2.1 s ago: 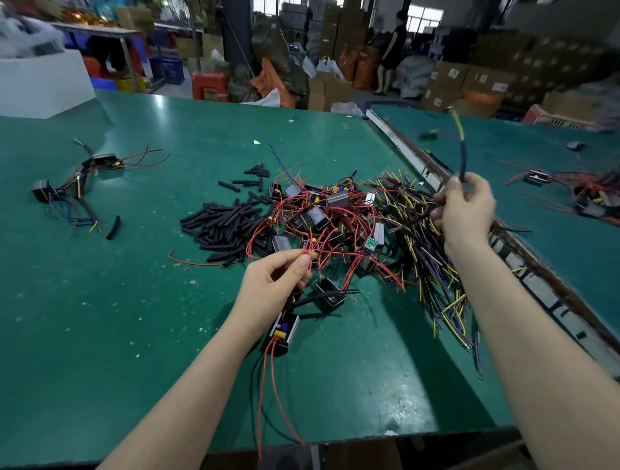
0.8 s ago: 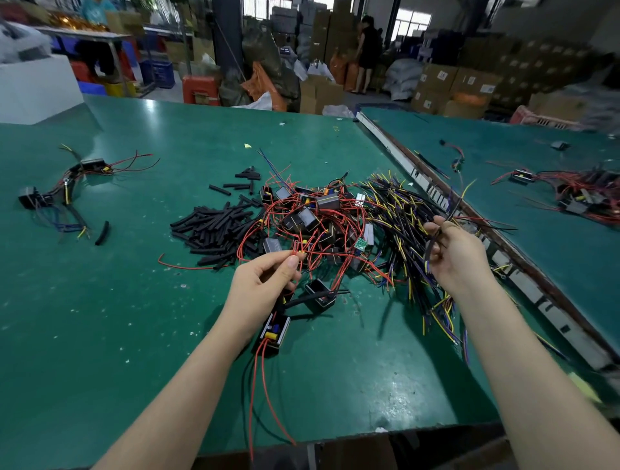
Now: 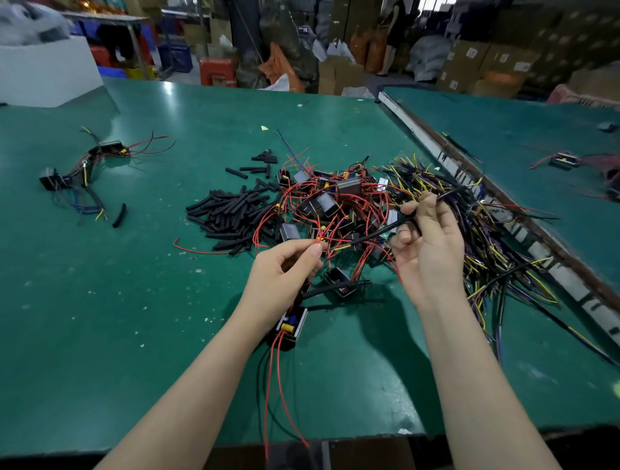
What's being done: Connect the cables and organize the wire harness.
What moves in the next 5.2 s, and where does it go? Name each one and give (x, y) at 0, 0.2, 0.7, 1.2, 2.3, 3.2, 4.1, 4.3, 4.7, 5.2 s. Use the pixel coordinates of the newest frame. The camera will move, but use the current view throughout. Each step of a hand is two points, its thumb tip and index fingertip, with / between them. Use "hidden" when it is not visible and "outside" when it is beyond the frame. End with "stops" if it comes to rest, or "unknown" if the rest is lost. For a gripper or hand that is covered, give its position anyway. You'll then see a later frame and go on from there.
black sleeved cable with yellow and purple leads: (397, 224) (390, 225) (377, 224) (377, 235) (452, 173) hidden hidden hidden (465, 241) (465, 241)
black sleeved cable with yellow and purple leads: hidden hidden hidden hidden hidden (465, 213) (440, 197) (429, 211) (346, 223) (373, 225)
left hand: (317, 247)/(327, 245) (324, 247)/(332, 250) (331, 262)/(336, 254) (329, 264)/(335, 264) (309, 240)/(324, 243) (312, 243)/(327, 249) (310, 242)/(327, 249) (311, 244)/(329, 250) (311, 242)/(326, 259) (304, 243)/(326, 254)
right hand: (423, 196)/(421, 200) (422, 202)/(420, 199) (376, 215)/(372, 216) (469, 196)/(432, 190) (442, 176)/(443, 194) (432, 212)/(439, 220) (441, 185)/(429, 182) (438, 194)/(426, 187) (338, 220)/(325, 206) (384, 191)/(378, 189)

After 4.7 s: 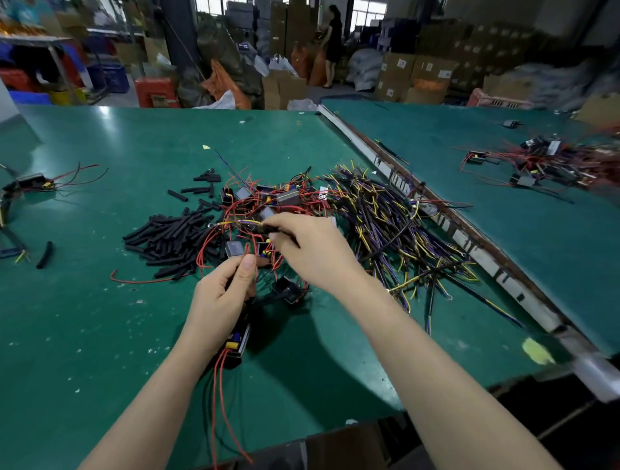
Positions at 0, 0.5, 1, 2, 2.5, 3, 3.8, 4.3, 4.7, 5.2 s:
black sleeved cable with yellow and purple leads: (283, 233) (308, 232) (292, 247) (310, 229) (306, 230) (302, 223) (314, 221) (319, 218) (309, 225) (308, 227)
left hand: (249, 255)/(266, 269) (244, 257)/(266, 265) (275, 276)/(274, 269) (265, 263)/(270, 267) (249, 258)/(264, 266) (250, 255)/(263, 260) (239, 253)/(261, 262) (254, 261)/(271, 269) stops
right hand: (274, 231)/(261, 219) (314, 200)/(307, 198) (292, 223)/(285, 228) (323, 213)/(316, 216) (319, 218)/(313, 211) (291, 230)/(292, 220) (292, 229)/(296, 222) (291, 228)/(298, 224) (279, 234)/(286, 228) (270, 244)/(270, 241)

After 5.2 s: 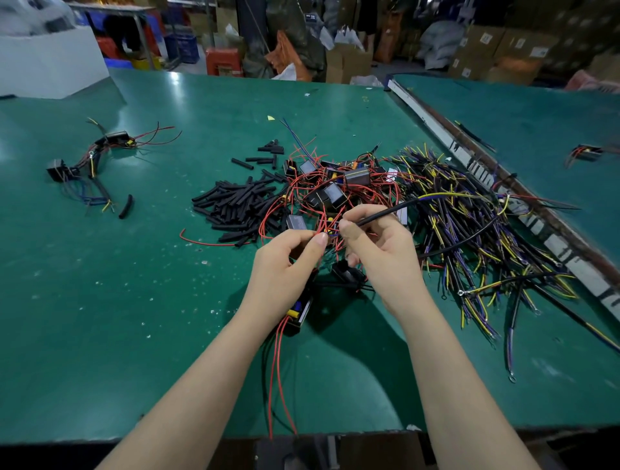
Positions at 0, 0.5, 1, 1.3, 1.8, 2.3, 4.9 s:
module harness with red wires: (297, 311) (298, 311) (295, 312) (295, 311) (294, 312) (295, 312) (294, 324)
black sleeved cable with yellow and purple leads: (387, 211) (373, 199) (352, 203) (361, 204) (373, 215) (372, 214) (396, 227)
left hand: (321, 235)/(328, 242) (325, 235)/(324, 249) (322, 235)/(316, 255) (320, 231)/(314, 252) (315, 228)/(314, 251) (321, 235)/(320, 253) (339, 246)/(343, 267)
right hand: (342, 224)/(344, 221) (328, 230)/(328, 233) (336, 239)/(326, 218) (333, 243)/(325, 219) (322, 250)/(317, 230) (318, 248)/(324, 231) (336, 220)/(347, 223)

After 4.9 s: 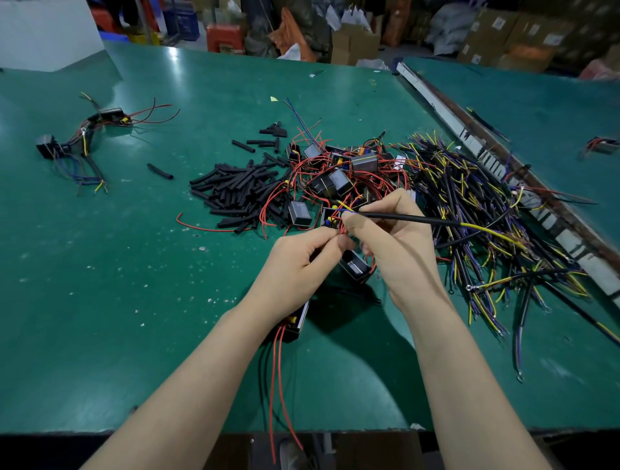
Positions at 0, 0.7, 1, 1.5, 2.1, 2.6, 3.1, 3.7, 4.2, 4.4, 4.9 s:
left hand: (345, 236)/(349, 258) (333, 226)/(345, 254) (331, 227)/(344, 258) (330, 224)/(346, 256) (337, 222)/(335, 259) (333, 221)/(340, 237) (329, 216)/(332, 234) (323, 214)/(323, 230) stops
right hand: (342, 208)/(354, 212) (352, 214)/(362, 210) (352, 212)/(364, 209) (355, 214)/(360, 210) (350, 215)/(354, 208) (351, 213)/(360, 186) (352, 210)/(361, 184) (350, 214)/(360, 199) (345, 213)/(359, 194) stops

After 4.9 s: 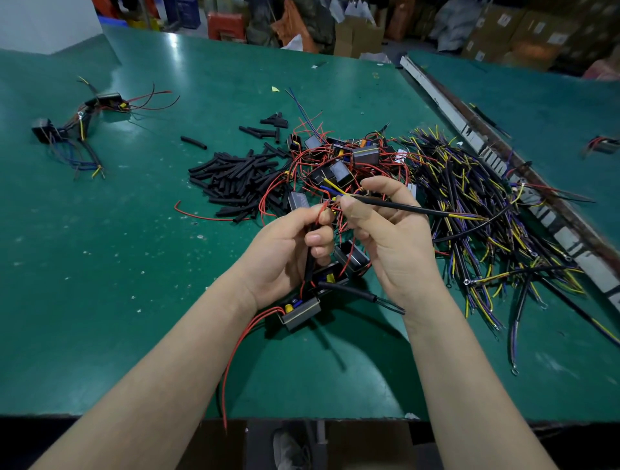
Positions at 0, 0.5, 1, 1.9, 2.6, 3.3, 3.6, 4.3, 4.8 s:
module harness with red wires: (299, 308) (296, 300) (293, 296) (287, 302) (283, 303) (284, 299) (284, 306) (280, 300) (270, 295)
black sleeved cable with yellow and purple leads: (399, 206) (408, 203) (407, 202) (407, 223) (419, 215) (317, 137) (369, 196) (333, 193) (360, 194)
left hand: (328, 206)/(323, 222) (332, 210)/(337, 227) (336, 206)/(337, 217) (334, 218)/(342, 224) (343, 220)/(350, 229) (335, 212)/(342, 224) (333, 213)/(349, 225) (326, 210)/(342, 221) (321, 206)/(328, 218)
right hand: (343, 201)/(362, 185) (359, 196)/(377, 183) (357, 197)/(372, 187) (340, 210)/(364, 187) (342, 210)/(358, 178) (362, 185)/(356, 179) (368, 191)/(362, 169) (338, 204)/(333, 187) (342, 191)/(342, 182)

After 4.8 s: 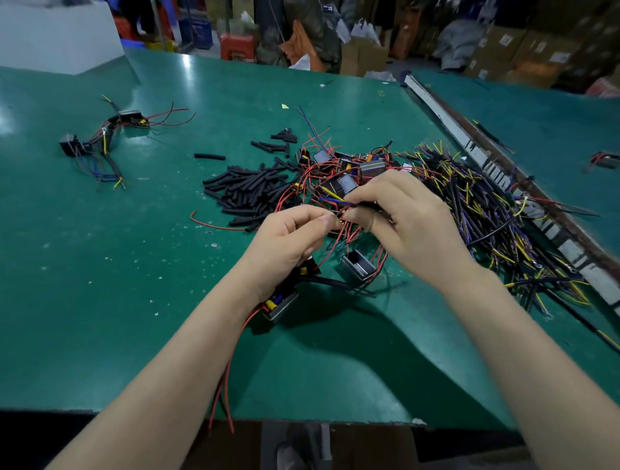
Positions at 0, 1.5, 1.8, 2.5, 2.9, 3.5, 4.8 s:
module harness with red wires: (281, 300) (297, 287) (295, 293) (294, 309) (299, 302) (310, 310) (269, 309)
black sleeved cable with yellow and purple leads: (368, 205) (386, 224) (379, 223) (418, 252) (394, 229) (406, 209) (377, 234)
left hand: (331, 217)/(337, 228) (344, 220)/(361, 241) (358, 237)/(364, 248) (357, 228)/(348, 227) (352, 221)/(352, 227) (355, 222)/(361, 231) (305, 229)/(313, 233)
right hand: (351, 203)/(351, 194) (372, 223)/(366, 215) (371, 211)/(374, 219) (369, 237)/(381, 256) (369, 238)/(360, 247) (393, 203)/(372, 196) (413, 244)/(425, 228)

